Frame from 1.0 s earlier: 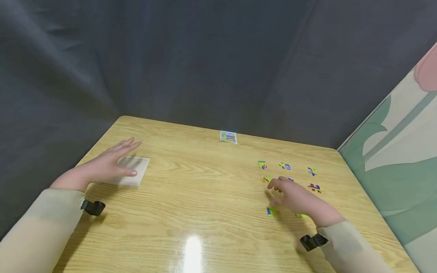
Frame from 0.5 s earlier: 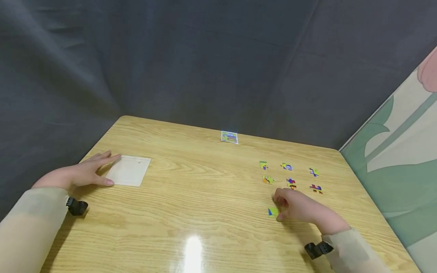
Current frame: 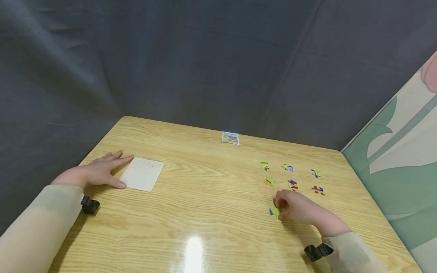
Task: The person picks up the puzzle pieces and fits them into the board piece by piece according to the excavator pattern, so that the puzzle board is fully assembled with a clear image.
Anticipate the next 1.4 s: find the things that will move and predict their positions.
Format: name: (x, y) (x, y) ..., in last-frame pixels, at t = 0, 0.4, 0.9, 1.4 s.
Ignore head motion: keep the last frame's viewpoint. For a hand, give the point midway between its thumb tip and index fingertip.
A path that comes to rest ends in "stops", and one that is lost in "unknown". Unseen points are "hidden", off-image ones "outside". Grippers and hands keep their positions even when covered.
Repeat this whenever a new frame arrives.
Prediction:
white square puzzle board: (141, 174) (156, 177) (175, 176) (201, 179)
green puzzle piece with blue corner: (274, 212) (274, 211) (271, 210) (260, 196)
left hand: (134, 171) (151, 174) (171, 174) (196, 176)
right hand: (282, 214) (282, 214) (280, 209) (265, 193)

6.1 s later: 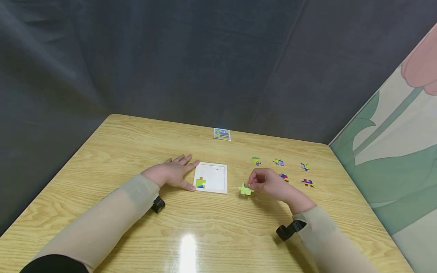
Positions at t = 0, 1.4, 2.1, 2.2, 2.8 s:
mostly light green puzzle piece: (246, 190) (209, 184) stops
right hand: (254, 186) (217, 181) stops

